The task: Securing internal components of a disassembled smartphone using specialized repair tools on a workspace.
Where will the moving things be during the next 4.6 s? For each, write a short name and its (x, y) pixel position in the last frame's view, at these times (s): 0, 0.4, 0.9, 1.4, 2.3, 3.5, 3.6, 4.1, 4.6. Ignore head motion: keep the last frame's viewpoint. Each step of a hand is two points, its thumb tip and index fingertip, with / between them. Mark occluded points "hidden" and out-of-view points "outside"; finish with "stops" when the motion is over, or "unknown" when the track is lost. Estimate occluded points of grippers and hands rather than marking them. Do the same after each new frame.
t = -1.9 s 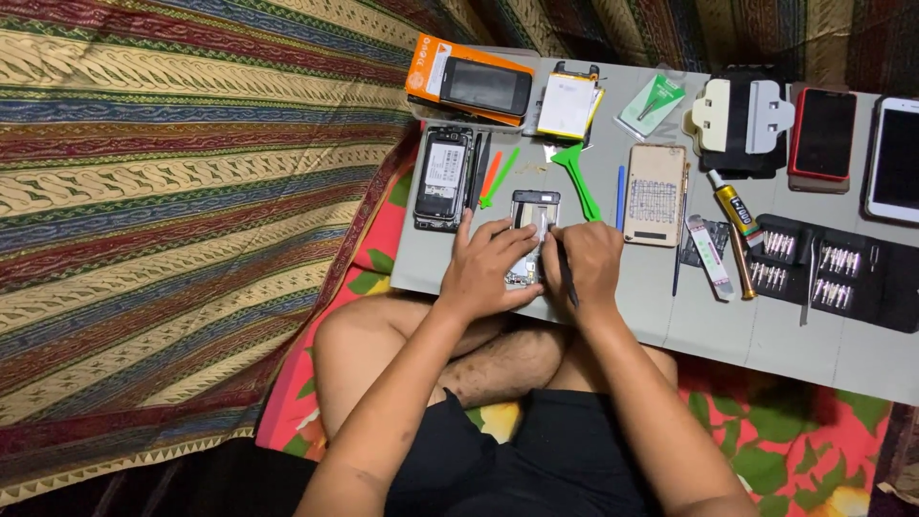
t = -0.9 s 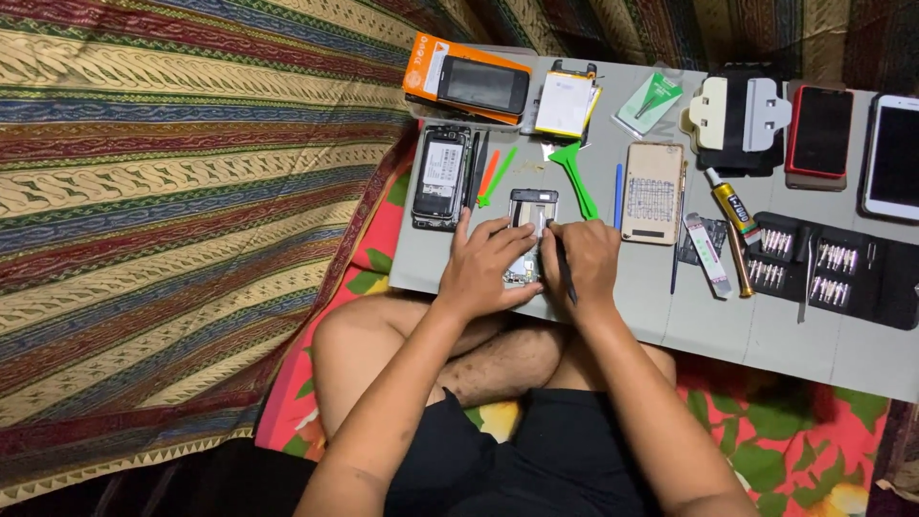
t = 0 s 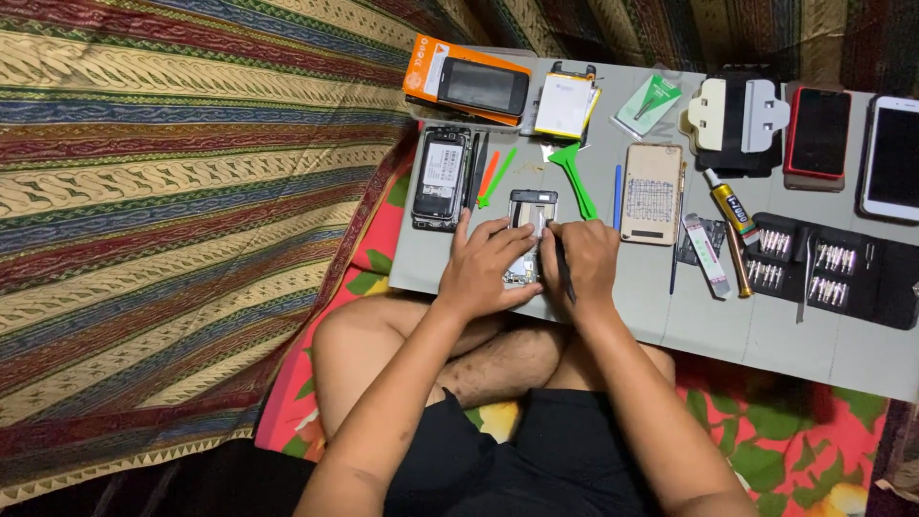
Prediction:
black spudger stick: (561, 263) (562, 263) (562, 264) (558, 268) (559, 264) (563, 265) (561, 262) (587, 265) (613, 228)
right hand: (545, 229)/(549, 232) (544, 230)/(550, 232) (545, 229)/(550, 228) (544, 233)/(546, 233) (545, 232)/(546, 240) (546, 229)/(548, 237) (547, 227)/(547, 234) (565, 228)/(572, 233) (621, 204)/(620, 191)

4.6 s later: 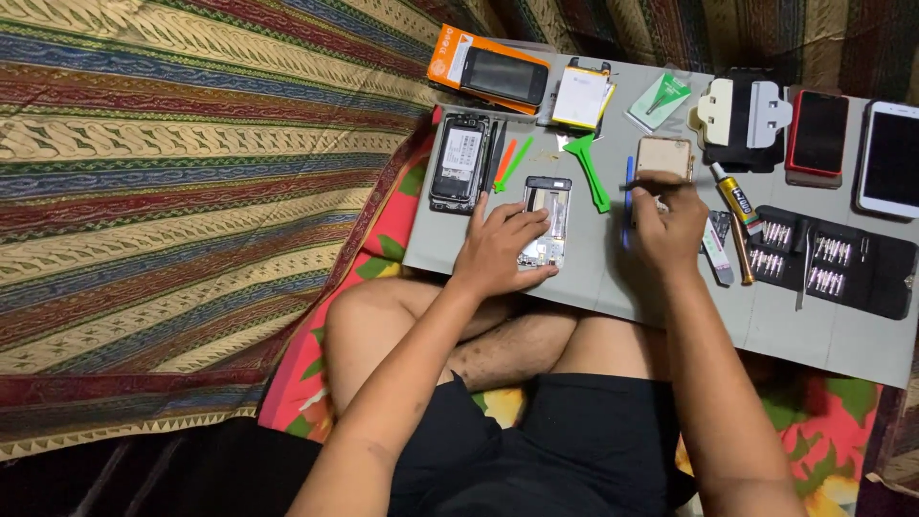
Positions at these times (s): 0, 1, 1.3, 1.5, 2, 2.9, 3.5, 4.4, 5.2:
wide green plastic pry tool: (589, 171) (589, 171) (585, 168) (584, 170) (600, 165) (572, 236) (562, 247) (592, 210) (568, 244)
left hand: (558, 269)/(548, 225) (557, 269)/(547, 225) (559, 270)/(547, 226) (559, 270)/(547, 226) (559, 270)/(548, 227) (550, 282)/(546, 210) (551, 277)/(544, 201) (565, 284)/(545, 201) (545, 258)/(545, 211)
right hand: (635, 192)/(634, 180) (613, 205)/(618, 195) (596, 199)/(610, 195) (598, 197)/(611, 190) (604, 191)/(613, 181) (574, 245)/(577, 235) (565, 254)/(567, 243) (587, 220)/(588, 211) (552, 232)/(550, 228)

